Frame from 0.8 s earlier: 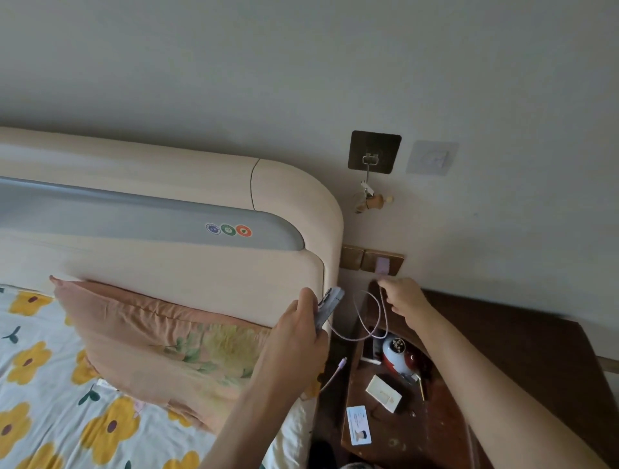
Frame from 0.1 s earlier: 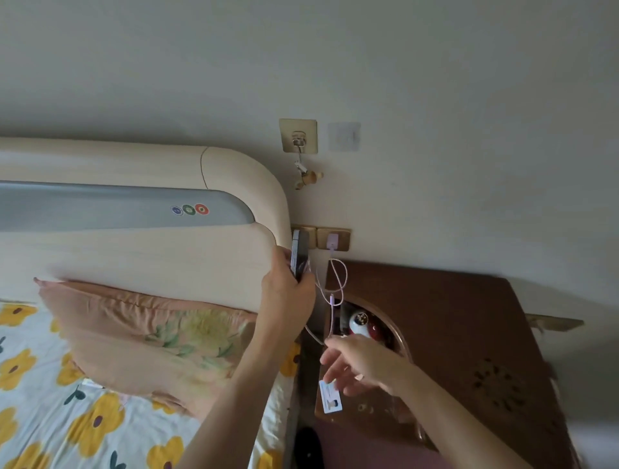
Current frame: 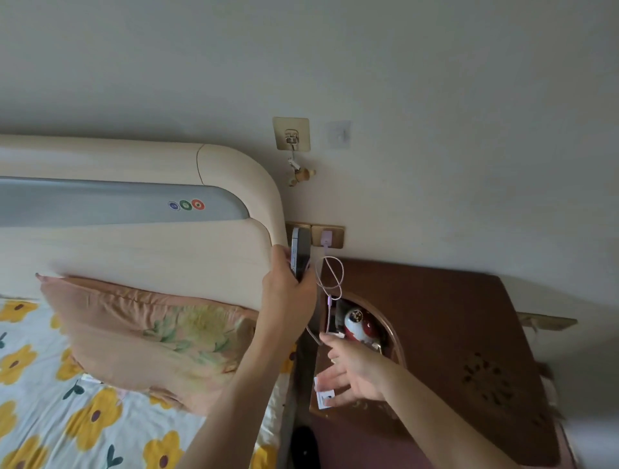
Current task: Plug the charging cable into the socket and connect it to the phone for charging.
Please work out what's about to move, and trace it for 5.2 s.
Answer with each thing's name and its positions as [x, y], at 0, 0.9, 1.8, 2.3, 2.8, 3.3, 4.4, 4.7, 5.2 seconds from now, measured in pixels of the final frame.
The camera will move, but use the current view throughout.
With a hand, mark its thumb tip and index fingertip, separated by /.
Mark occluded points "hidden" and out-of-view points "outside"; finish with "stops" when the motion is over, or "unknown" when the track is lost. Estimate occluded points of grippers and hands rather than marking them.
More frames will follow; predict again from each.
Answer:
black smartphone: [301, 252] [333, 314] [366, 297] [357, 298] [346, 299] [348, 301] [442, 338] [436, 336] [434, 333]
light purple charging cable: [331, 295] [437, 443] hidden hidden hidden outside [448, 462] [423, 447] [427, 405]
left hand: [307, 264]/[303, 261] [352, 325]/[323, 317] [324, 279]/[370, 272] [312, 267]/[368, 267] [297, 261]/[356, 262] [303, 266]/[362, 264] [391, 314]/[403, 329] [379, 321]/[387, 329] [368, 314]/[377, 323]
right hand: [318, 340]/[323, 364] [447, 281]/[426, 285] [416, 350]/[408, 363] [414, 353]/[402, 364] [403, 356]/[391, 365] [398, 361]/[392, 366] [429, 359]/[462, 339] [421, 355]/[458, 340] [417, 352]/[454, 345]

